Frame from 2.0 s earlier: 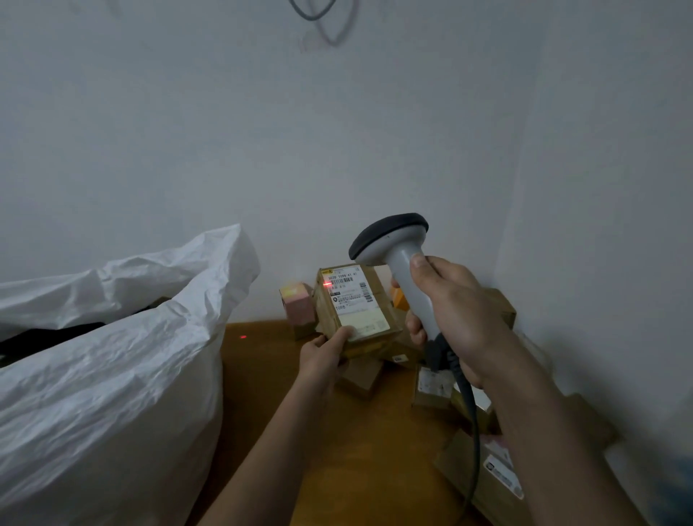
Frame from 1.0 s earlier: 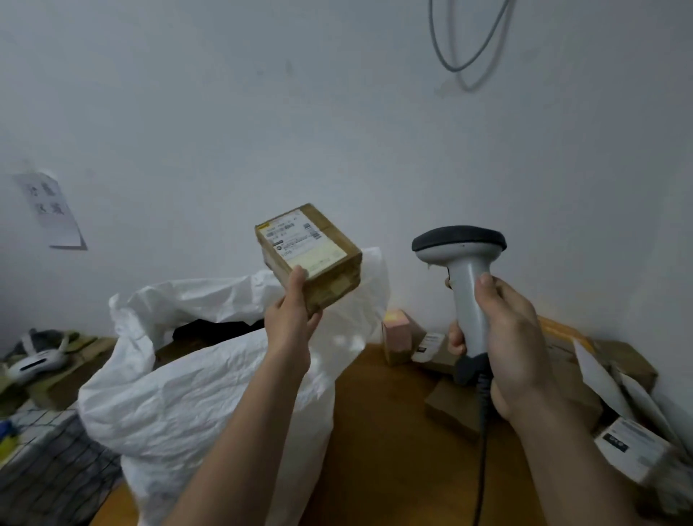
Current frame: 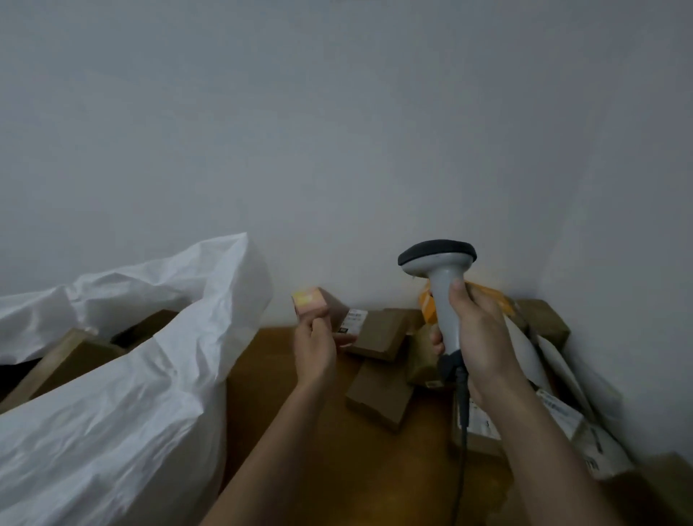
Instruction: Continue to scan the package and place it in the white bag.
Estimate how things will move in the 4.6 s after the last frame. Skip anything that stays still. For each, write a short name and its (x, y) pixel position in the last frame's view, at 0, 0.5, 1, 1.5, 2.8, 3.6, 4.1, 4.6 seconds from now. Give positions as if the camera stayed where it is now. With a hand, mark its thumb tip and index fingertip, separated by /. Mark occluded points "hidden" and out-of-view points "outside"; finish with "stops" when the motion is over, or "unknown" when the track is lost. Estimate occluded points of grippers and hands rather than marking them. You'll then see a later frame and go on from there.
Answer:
gray barcode scanner: (445, 291) (416, 302) (423, 315) (443, 337) (467, 414) (491, 391) (523, 386) (502, 337)
pink box with yellow tape: (315, 305) (315, 305) (322, 326) (350, 398) (390, 425) (348, 372) (352, 361) (298, 255)
left hand: (317, 322)/(327, 306) (335, 300)/(314, 284) (340, 325)/(325, 316) (361, 402)/(341, 375) (359, 409)/(325, 400) (344, 410)/(334, 401) (348, 396)/(333, 393) (286, 313)/(223, 297)
right hand: (452, 277)/(432, 295) (416, 293)/(405, 298) (425, 307)/(414, 312) (438, 327)/(429, 337) (422, 470)/(449, 416) (497, 360)/(474, 383) (533, 353)/(497, 380) (517, 314)/(466, 320)

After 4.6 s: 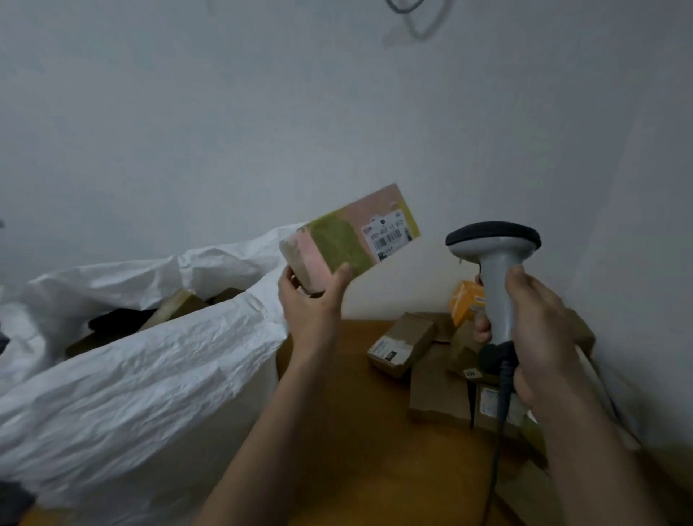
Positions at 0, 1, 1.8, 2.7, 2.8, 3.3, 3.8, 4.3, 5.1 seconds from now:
gray barcode scanner: (499, 282) (428, 305) (474, 312) (466, 301) (466, 300) (488, 308) (492, 301) (452, 290) (383, 309)
pink box with yellow tape: (350, 239) (210, 311) (210, 311) (210, 311) (210, 311) (210, 311) (210, 311) (210, 311) hidden
flat brown box with 060 label: (402, 344) (402, 344) (402, 344) (411, 338) (412, 336) (416, 337) (424, 310) (304, 214) (183, 321)
left hand: (349, 264)/(302, 257) (310, 304)/(305, 276) (395, 356)/(385, 369) (394, 349)/(380, 346) (394, 348)/(379, 344) (397, 354)/(380, 348) (404, 325)/(384, 316) (274, 249)/(256, 252) (236, 286)/(210, 266)
right hand: (509, 263)/(475, 272) (434, 289)/(416, 301) (477, 304)/(465, 313) (467, 289)/(453, 300) (470, 288)/(455, 300) (494, 291)/(471, 311) (500, 280)/(476, 302) (459, 275)/(432, 283) (388, 294)/(368, 307)

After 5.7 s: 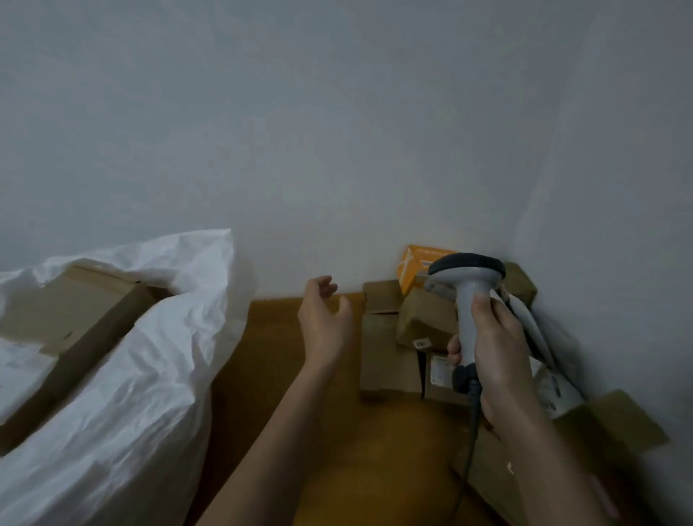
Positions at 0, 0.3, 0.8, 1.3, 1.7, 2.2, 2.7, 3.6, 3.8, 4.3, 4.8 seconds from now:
gray barcode scanner: (471, 304) (484, 296) (470, 306) (460, 309) (451, 330) (466, 328) (461, 327) (448, 376) (443, 394) (443, 385) (431, 391)
flat brown box with yellow tape and blue-marked label: (388, 358) (388, 358) (390, 358) (366, 352) (360, 382) (368, 402) (381, 414) (379, 462) (379, 479) (372, 454) (381, 436)
left hand: (341, 296)/(327, 277) (386, 346)/(367, 341) (401, 382)/(369, 391) (367, 380)/(338, 372) (376, 424)/(356, 392) (369, 442)/(313, 412) (370, 451)/(327, 418) (370, 519)/(351, 500) outside/(344, 505) (344, 419)/(326, 403) (371, 362)/(374, 352)
right hand: (480, 289)/(454, 302) (491, 285)/(473, 293) (474, 298)/(461, 304) (463, 298)/(449, 305) (456, 315)/(441, 324) (470, 316)/(455, 326) (466, 315)/(452, 324) (452, 362)/(437, 376) (446, 378)/(430, 394) (416, 390)/(431, 378) (391, 417)/(423, 389)

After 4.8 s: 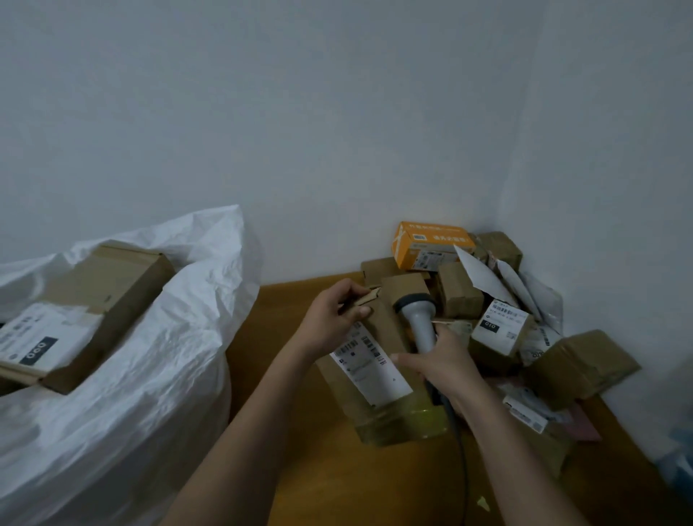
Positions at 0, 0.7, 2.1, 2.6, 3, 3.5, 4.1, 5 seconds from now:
gray barcode scanner: (422, 329) (446, 311) (423, 278) (371, 235) (305, 256) (251, 288) (318, 276) (466, 256)
flat brown box with yellow tape and blue-marked label: (381, 371) (378, 333) (364, 318) (343, 254) (143, 227) (66, 287) (63, 323) (63, 323)
left hand: (368, 307)/(370, 298) (349, 362)/(345, 343) (350, 340)/(340, 343) (313, 283)/(305, 277) (86, 255)/(53, 250) (111, 317)/(59, 310) (180, 282)/(137, 252) (412, 299)/(398, 279)
right hand: (388, 351)/(415, 330) (417, 315)/(425, 321) (421, 258)/(407, 286) (370, 214)/(356, 247) (300, 237)/(287, 253) (245, 270)/(235, 289) (313, 258)/(303, 277) (465, 247)/(454, 260)

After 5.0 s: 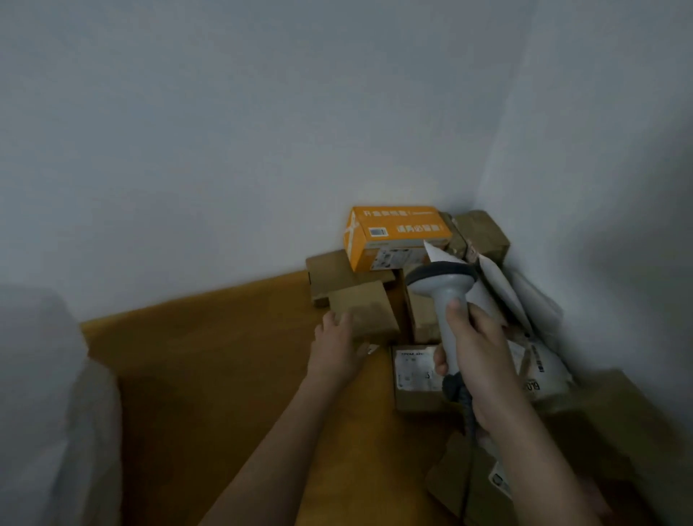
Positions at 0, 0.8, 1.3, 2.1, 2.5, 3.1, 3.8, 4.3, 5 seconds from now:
gray barcode scanner: (449, 312) (450, 323) (459, 401) (516, 478) (484, 487) outside hidden hidden hidden
small brown box with 203 sticker: (364, 314) (352, 349) (339, 400) (314, 455) (348, 475) (265, 434) (266, 436) (252, 464) outside
left hand: (369, 340)/(350, 307) (343, 318)/(338, 343) (271, 387)/(329, 381) (311, 520)/(270, 423) outside/(319, 464) (269, 473)/(269, 460) (258, 488)/(260, 456) outside/(245, 491) outside
right hand: (448, 297)/(430, 316) (443, 311)/(433, 326) (416, 402)/(435, 390) (435, 485)/(517, 430) (408, 501)/(490, 437) outside unknown

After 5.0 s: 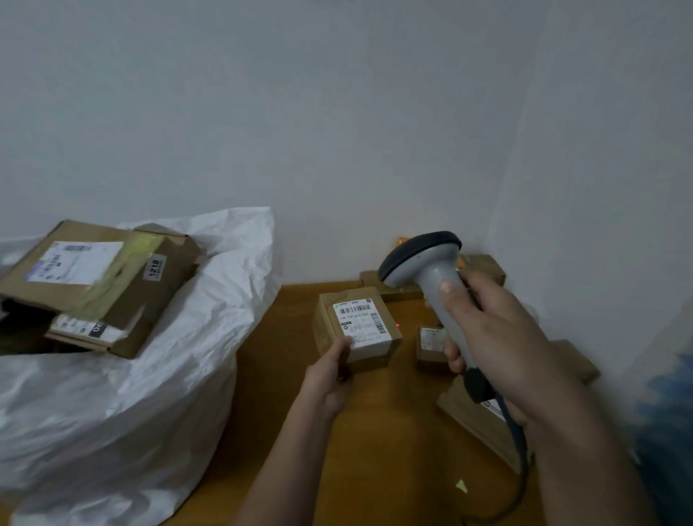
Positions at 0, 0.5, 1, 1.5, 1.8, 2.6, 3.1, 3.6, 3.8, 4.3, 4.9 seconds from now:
gray barcode scanner: (443, 293) (497, 313) (428, 301) (275, 300) (262, 288) (258, 202) (194, 199) (156, 184) (159, 172) (144, 86) (157, 119)
small brown box with 203 sticker: (356, 328) (370, 340) (268, 292) (112, 256) (153, 276) (197, 274) (154, 273) stops
large white woven bag: (130, 374) (130, 374) (130, 374) (130, 374) (130, 374) (169, 361) (161, 373) (205, 361) (209, 355) (191, 315) (202, 324)
left hand: (356, 343)/(348, 351) (376, 364)/(366, 367) (281, 328)/(237, 330) (100, 317)/(19, 246) (118, 313)/(105, 255) (148, 290)/(166, 259) outside outside outside outside outside
right hand: (440, 274)/(427, 278) (492, 292)/(476, 303) (390, 304)/(394, 307) (229, 312)/(293, 289) (215, 296)/(286, 276) (208, 220)/(260, 177) (156, 220)/(194, 178) (128, 207)/(163, 164) (130, 181)/(168, 145) (111, 105)/(155, 71) (123, 135)/(166, 96)

